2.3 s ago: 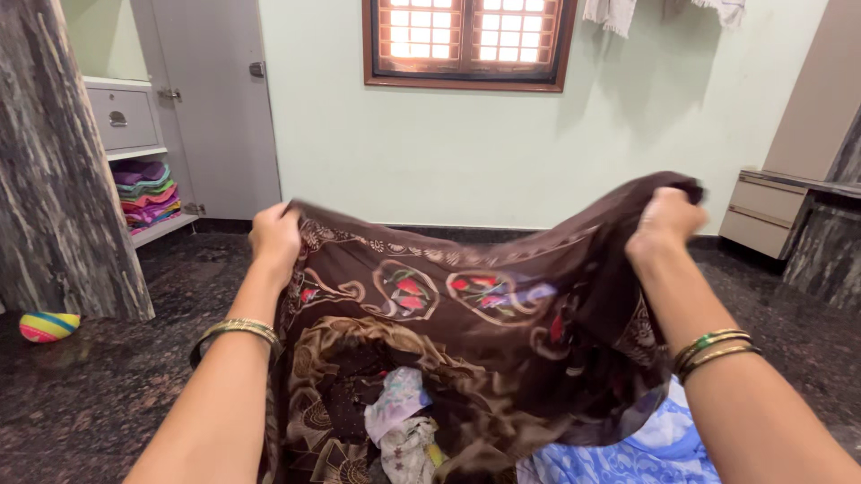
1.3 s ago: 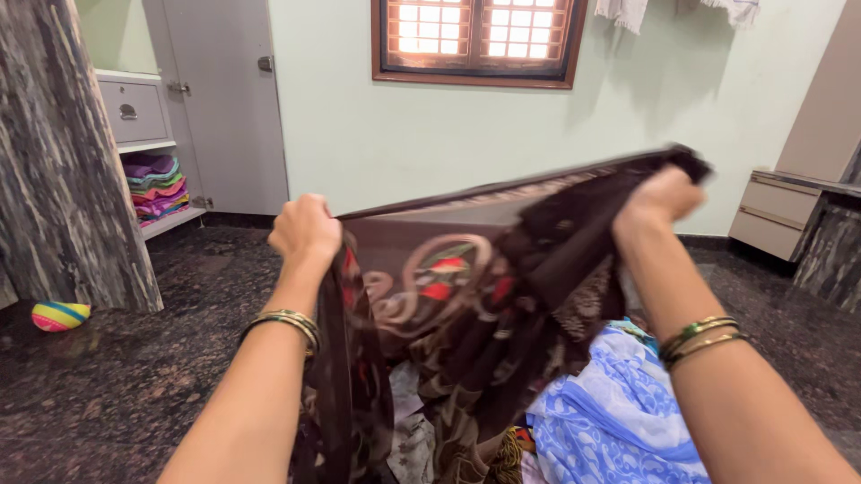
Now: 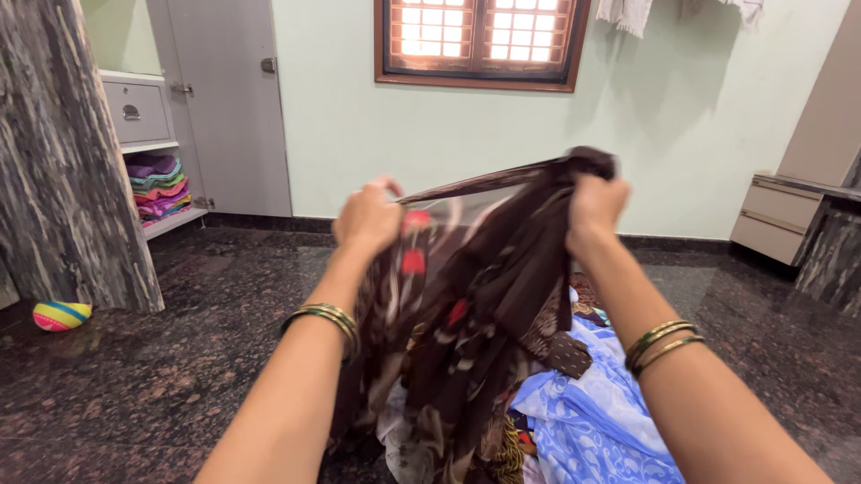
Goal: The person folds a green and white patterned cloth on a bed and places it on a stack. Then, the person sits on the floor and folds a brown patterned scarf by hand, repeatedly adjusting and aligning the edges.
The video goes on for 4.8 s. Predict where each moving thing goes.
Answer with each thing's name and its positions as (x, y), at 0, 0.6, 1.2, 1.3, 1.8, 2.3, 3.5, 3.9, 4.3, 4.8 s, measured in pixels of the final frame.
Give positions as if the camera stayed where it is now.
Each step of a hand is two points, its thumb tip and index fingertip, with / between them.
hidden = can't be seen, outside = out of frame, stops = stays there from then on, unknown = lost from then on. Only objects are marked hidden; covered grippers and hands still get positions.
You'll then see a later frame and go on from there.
brown floral patterned scarf: (464, 316) (475, 325) (470, 337) (479, 344) (489, 343) (472, 346) (463, 336) (497, 323) (477, 334) (450, 353)
left hand: (387, 213)/(398, 195) (284, 134)/(308, 127) (312, 225)/(312, 230) (338, 220)/(334, 223) (491, 223)/(501, 215) (463, 224)/(455, 221) (431, 202)/(433, 195) (282, 237)/(285, 240) (386, 155)/(396, 150) (455, 210)/(449, 203)
right hand: (577, 173)/(575, 174) (673, 205)/(676, 214) (573, 170)/(567, 174) (567, 167)/(564, 172) (494, 204)/(491, 204) (514, 192)/(513, 188) (507, 188)/(502, 190) (699, 147)/(709, 149) (527, 170)/(538, 149) (481, 214)/(484, 218)

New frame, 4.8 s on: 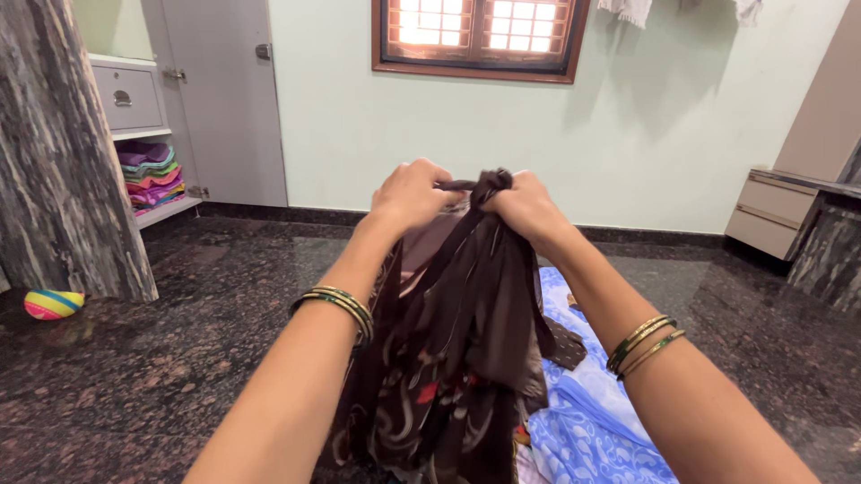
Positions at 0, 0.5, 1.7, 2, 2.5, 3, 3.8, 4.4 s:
brown floral patterned scarf: (451, 343) (484, 304) (412, 329) (406, 359) (411, 358) (412, 358) (410, 363) (398, 359)
left hand: (458, 198)/(452, 191) (325, 186)/(321, 186) (315, 201)/(310, 210) (379, 231)/(377, 229) (402, 216)/(397, 224) (406, 209)/(402, 216) (420, 205)/(422, 212) (431, 212)/(433, 221)
right hand: (485, 203)/(488, 207) (690, 134)/(701, 138) (516, 241)/(554, 219) (498, 232)/(489, 235) (489, 221)/(487, 222) (488, 231)/(489, 226) (453, 216)/(460, 205) (450, 219)/(470, 212)

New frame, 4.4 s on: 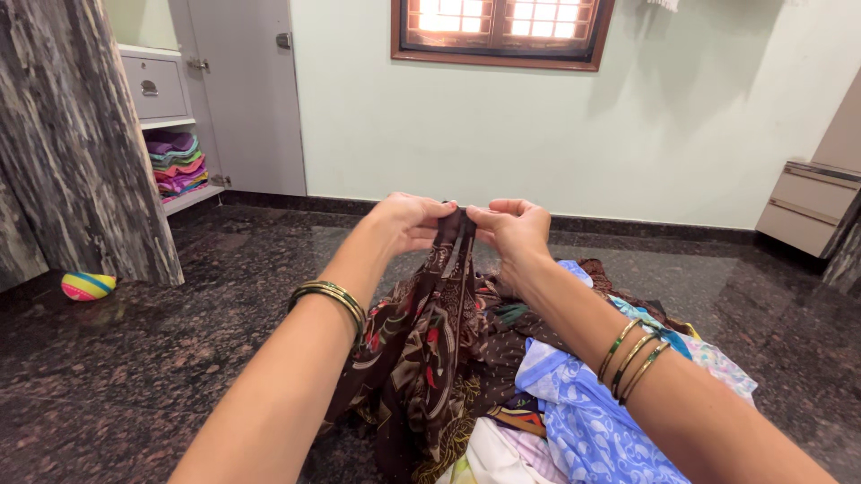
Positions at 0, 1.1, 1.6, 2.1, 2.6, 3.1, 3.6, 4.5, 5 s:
brown floral patterned scarf: (417, 350) (406, 297) (301, 353) (326, 346) (319, 322) (300, 337) (431, 239) (424, 322) (418, 324)
left hand: (452, 203)/(453, 212) (397, 139)/(401, 145) (297, 167)/(300, 172) (334, 141)/(339, 145) (243, 48)/(255, 54) (81, 85)/(94, 88) (234, 94)/(238, 92) (219, 150)/(225, 150) (214, 160)/(212, 156)
right hand: (472, 210)/(492, 203) (259, 348)/(274, 326) (326, 273)/(326, 263) (341, 245)/(354, 222) (367, 277)/(375, 265) (432, 319)/(434, 317) (717, 38)/(708, 33) (561, 260)/(564, 259) (558, 237)/(562, 242)

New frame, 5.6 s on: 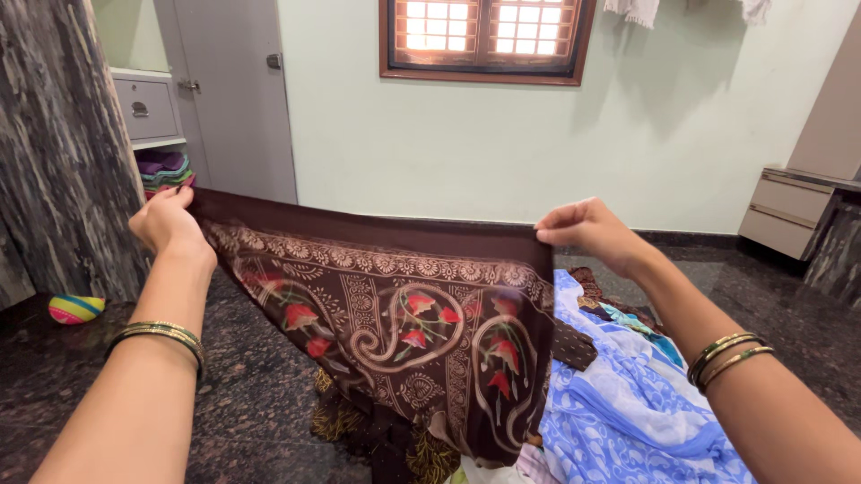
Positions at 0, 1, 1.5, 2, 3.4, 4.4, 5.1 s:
brown floral patterned scarf: (410, 336) (389, 320) (356, 335) (437, 289) (408, 338) (430, 357) (419, 368)
left hand: (184, 192)/(181, 188) (290, 148)/(302, 159) (73, 190)/(87, 181) (155, 175)/(171, 174) (277, 180)/(293, 185) (424, 156)/(419, 167) (398, 141)/(396, 154)
right hand: (541, 236)/(537, 234) (438, 310)/(422, 277) (561, 292)/(569, 300) (636, 177)/(648, 116) (519, 278)/(522, 260) (443, 242)/(439, 237) (427, 284)/(429, 264)

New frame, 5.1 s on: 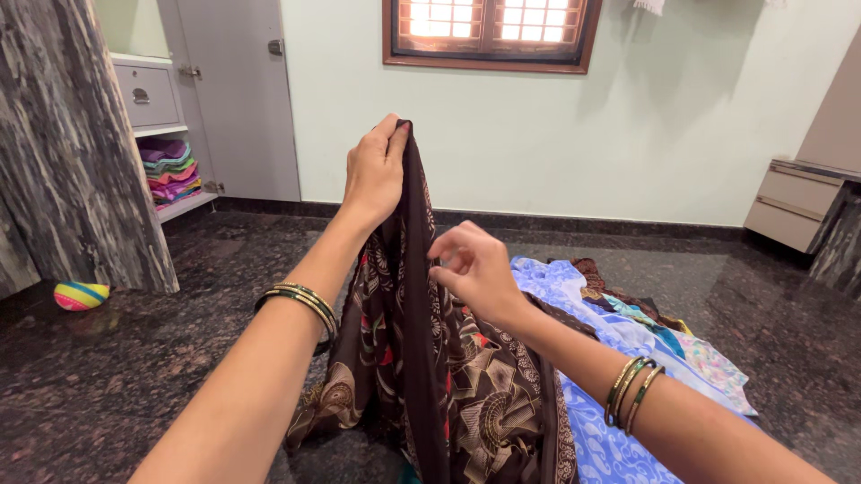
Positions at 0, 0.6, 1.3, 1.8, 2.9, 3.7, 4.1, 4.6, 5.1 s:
brown floral patterned scarf: (424, 356) (427, 363) (427, 363) (412, 353) (400, 324) (443, 363) (447, 342) (409, 293) (379, 316)
left hand: (404, 124)/(402, 139) (402, 121)/(397, 147) (398, 121)/(394, 141) (338, 114)/(342, 129) (293, 130)/(283, 153) (408, 227)/(424, 234) (400, 182)/(410, 172) (159, 156)/(157, 146) (333, 118)/(348, 113)
right hand: (432, 271)/(434, 252) (411, 280)/(436, 266) (402, 303)/(414, 298) (435, 295)/(437, 296) (494, 244)/(493, 237) (456, 226)/(455, 232) (440, 248)/(435, 238) (667, 161)/(665, 142) (529, 278)/(518, 276)

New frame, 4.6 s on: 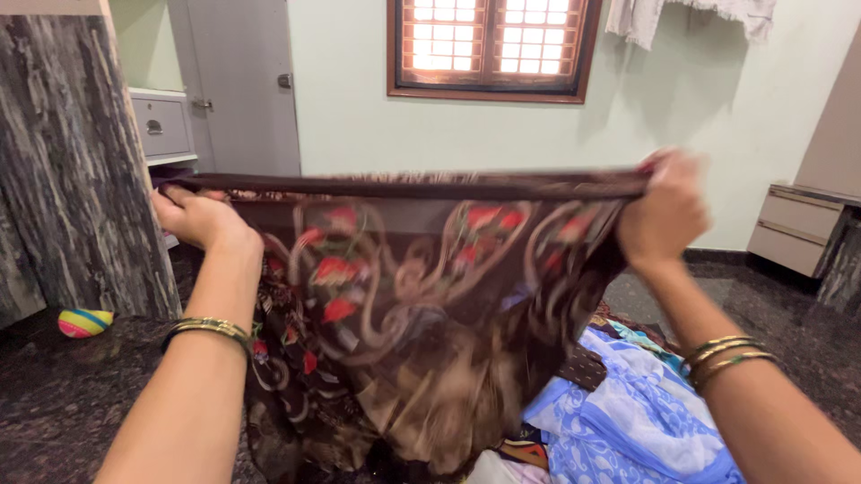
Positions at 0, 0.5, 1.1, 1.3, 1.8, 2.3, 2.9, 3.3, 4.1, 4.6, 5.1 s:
brown floral patterned scarf: (410, 316) (380, 339) (405, 346) (405, 347) (397, 347) (377, 346) (377, 344) (376, 348) (398, 351) (387, 326) (367, 377)
left hand: (171, 187)/(169, 177) (336, 150)/(351, 145) (397, 147)/(405, 149) (390, 140)/(398, 143) (384, 134)/(394, 141) (306, 114)/(319, 122) (268, 118)/(279, 132) (266, 166)/(264, 175) (277, 195)/(295, 193) (211, 161)/(229, 160) (334, 143)/(346, 150)
right hand: (655, 185)/(652, 167) (528, 300)/(517, 297) (448, 263)/(446, 246) (440, 277)/(451, 266) (433, 305)/(442, 298) (443, 309)/(444, 309) (468, 276)/(471, 275) (479, 261)/(467, 263) (491, 351)/(476, 330) (566, 212)/(567, 196) (503, 352)/(487, 353)

